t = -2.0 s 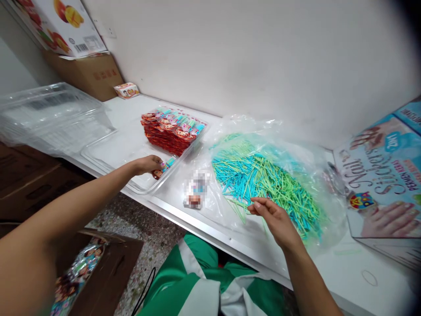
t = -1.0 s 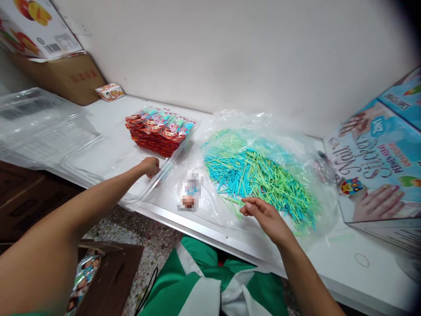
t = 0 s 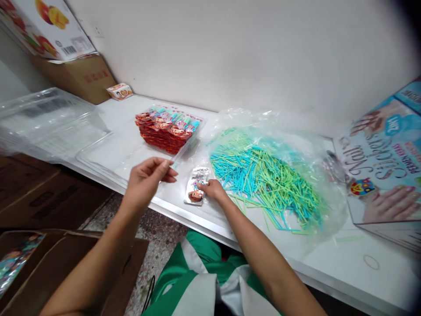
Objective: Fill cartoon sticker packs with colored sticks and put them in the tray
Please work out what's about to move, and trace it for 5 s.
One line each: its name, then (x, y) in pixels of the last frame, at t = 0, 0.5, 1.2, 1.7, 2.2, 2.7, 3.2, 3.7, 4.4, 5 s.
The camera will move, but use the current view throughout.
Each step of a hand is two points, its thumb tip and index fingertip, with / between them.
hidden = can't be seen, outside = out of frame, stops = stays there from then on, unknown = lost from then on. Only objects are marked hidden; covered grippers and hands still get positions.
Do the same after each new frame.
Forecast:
cartoon sticker pack: (197, 186) (212, 203) (237, 222) (233, 220) (234, 220) (234, 221) (234, 217) (234, 217) (234, 220) (239, 219)
bunch of green and blue sticks: hidden hidden hidden hidden (284, 204) (276, 210) (275, 208) (274, 206) (274, 214) (278, 209)
left hand: (171, 164)/(173, 165) (209, 188)/(203, 179) (243, 208)/(242, 208) (236, 207)/(237, 205) (236, 207)/(237, 205) (236, 206)/(236, 204) (235, 204)/(235, 203) (235, 203)/(236, 202) (237, 207)/(238, 206) (244, 206)/(245, 206)
right hand: (198, 185)/(205, 191) (211, 196)/(212, 199) (275, 213)/(275, 207) (275, 199)/(277, 207) (281, 205)/(280, 200) (281, 215)/(279, 216) (271, 206)/(267, 208) (272, 203)/(266, 197) (268, 208)/(265, 214) (276, 204)/(268, 200)

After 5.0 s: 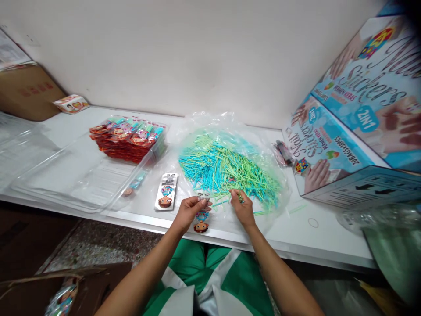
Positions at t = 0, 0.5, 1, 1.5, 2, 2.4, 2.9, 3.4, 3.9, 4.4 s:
cartoon sticker pack: (202, 214) (207, 220) (209, 220) (205, 221) (203, 221) (205, 221) (202, 241) (205, 242) stops
bunch of green and blue sticks: (237, 197) (238, 193) (235, 194) (231, 194) (221, 201) (215, 208) (206, 216) (210, 216) (212, 219) (212, 220)
left hand: (206, 201)/(209, 201) (212, 206)/(214, 207) (217, 204)/(217, 207) (217, 209)/(215, 210) (218, 214)/(215, 217) (219, 220)/(214, 223) (212, 221)/(215, 223) (214, 223)/(217, 225) (216, 225)/(219, 228) (218, 226)/(219, 229)

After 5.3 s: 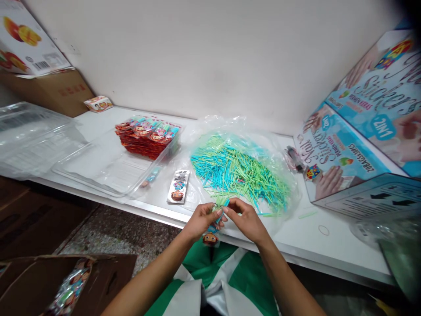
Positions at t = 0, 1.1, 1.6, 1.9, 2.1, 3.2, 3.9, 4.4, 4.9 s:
cartoon sticker pack: (214, 226) (214, 206) (132, 159) (147, 177) stops
cartoon sticker pack: (178, 187) (178, 187) (178, 187) (178, 187) (178, 187) (183, 189) (205, 218) (203, 226) (203, 225)
bunch of green and blue sticks: (220, 205) (212, 200) (134, 150) hidden hidden hidden hidden hidden hidden
left hand: (223, 211)/(226, 214) (212, 206)/(213, 204) (136, 152)/(131, 151) (141, 158)/(134, 157) (130, 145)/(129, 145) (184, 183)/(185, 181) (215, 209)/(216, 209) (210, 216)/(215, 215) (209, 215)/(214, 214)
right hand: (226, 208)/(224, 207) (222, 194)/(219, 195) (233, 195)/(230, 196) (237, 197)/(235, 198) (233, 198)/(231, 200) (223, 206)/(222, 198) (270, 213)/(265, 213) (225, 199)/(226, 190) (232, 190)/(233, 189)

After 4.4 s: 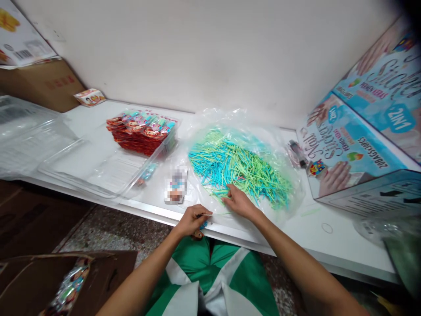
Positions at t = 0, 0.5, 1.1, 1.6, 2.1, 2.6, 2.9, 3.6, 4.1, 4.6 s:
cartoon sticker pack: (201, 226) (201, 225) (201, 224) (202, 224) (202, 225) (201, 224) (201, 224) (209, 228) (212, 219) (211, 224)
bunch of green and blue sticks: hidden (230, 184) (248, 174) (246, 187) (244, 190) (244, 191) (237, 194) (226, 200) stops
left hand: (208, 216)/(213, 215) (207, 215)/(212, 213) (208, 214)/(213, 212) (208, 214)/(213, 212) (208, 214)/(213, 212) (208, 214)/(213, 212) (209, 214)/(213, 212) (223, 212)/(222, 210) (224, 211)/(226, 210) (225, 212)/(224, 213)
right hand: (224, 198)/(225, 188) (231, 187)/(232, 186) (248, 173)/(245, 174) (245, 189)/(242, 185) (243, 192)/(241, 190) (242, 192)/(239, 192) (235, 194)/(231, 196) (225, 204)/(224, 206) (227, 206)/(229, 210) (228, 206)/(229, 211)

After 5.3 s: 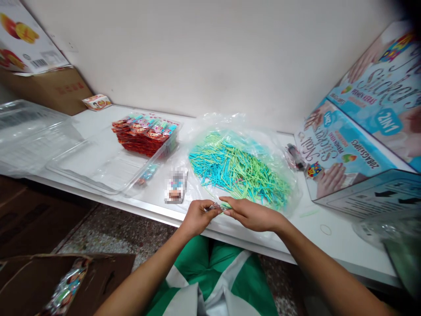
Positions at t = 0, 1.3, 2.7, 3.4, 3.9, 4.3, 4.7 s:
cartoon sticker pack: (212, 214) (216, 217) (214, 247) stops
left hand: (221, 210)/(222, 213) (222, 218)/(223, 216) (223, 209)/(227, 217) (225, 212)/(230, 220) (227, 215)/(231, 224) stops
right hand: (227, 213)/(218, 200) (229, 219)/(216, 195) (227, 204)/(223, 200) (227, 202)/(223, 199) (227, 206)/(226, 205) stops

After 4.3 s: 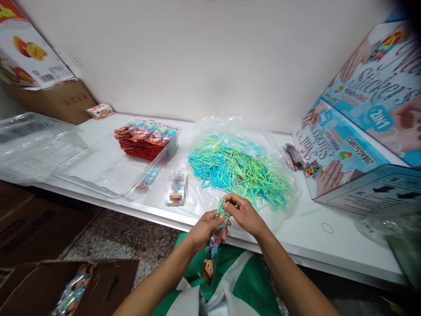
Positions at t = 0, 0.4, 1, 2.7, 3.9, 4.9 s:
cartoon sticker pack: (212, 248) (212, 248) (214, 229) (128, 164) (139, 175) (139, 175)
cartoon sticker pack: (176, 190) (176, 190) (176, 190) (176, 190) (167, 188) (203, 213)
bunch of green and blue sticks: (221, 209) (222, 210) (214, 203) (134, 156) (143, 171) (143, 171)
left hand: (225, 214)/(230, 223) (224, 215)/(229, 224) (220, 209)/(221, 209) (134, 163)/(129, 159) (174, 183)/(167, 184) (210, 201)/(210, 203)
right hand: (225, 205)/(222, 205) (225, 204)/(223, 203) (223, 206)/(222, 206) (229, 190)/(229, 183) (230, 202)/(227, 197) (229, 214)/(229, 210)

